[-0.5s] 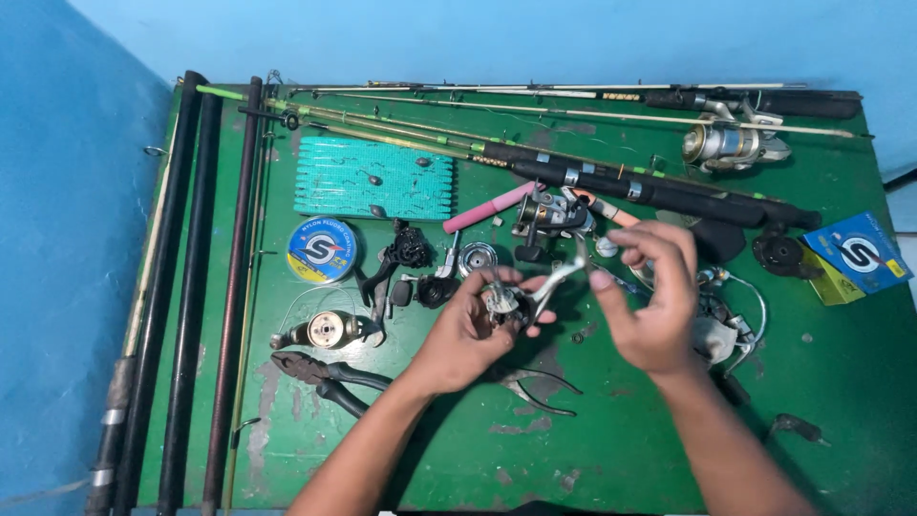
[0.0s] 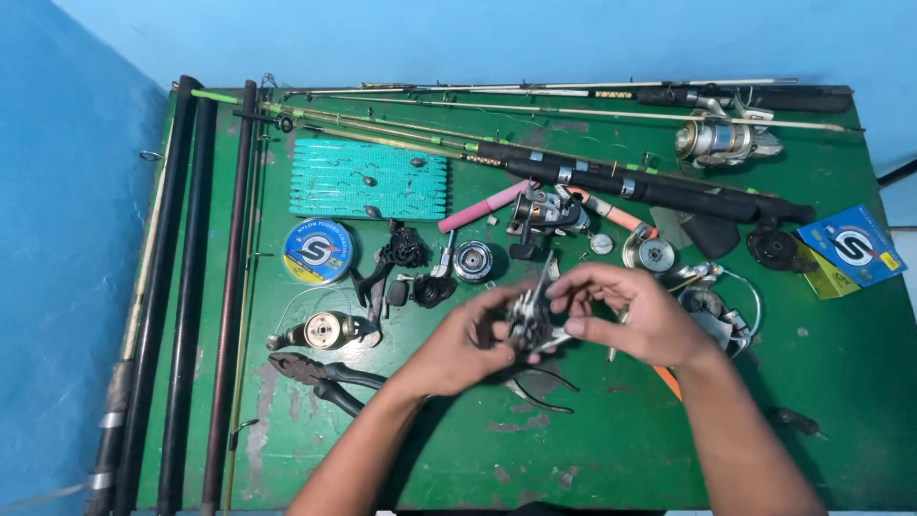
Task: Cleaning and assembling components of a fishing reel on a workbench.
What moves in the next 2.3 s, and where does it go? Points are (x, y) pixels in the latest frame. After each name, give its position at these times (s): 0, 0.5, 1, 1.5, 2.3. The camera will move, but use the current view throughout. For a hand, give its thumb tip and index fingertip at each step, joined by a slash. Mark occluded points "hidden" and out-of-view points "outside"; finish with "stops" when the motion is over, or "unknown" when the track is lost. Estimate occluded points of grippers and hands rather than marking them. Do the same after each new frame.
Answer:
silver fishing reel body: (529, 321) (521, 329) (527, 339) (503, 299) (465, 268)
left hand: (521, 355)/(538, 300) (517, 351)/(516, 307) (530, 357)/(525, 321) (510, 325)/(494, 276) (472, 291)/(458, 238)
right hand: (566, 327)/(553, 294) (535, 336)/(534, 309) (548, 333)/(535, 327) (624, 262)/(608, 222) (555, 289)/(555, 276)

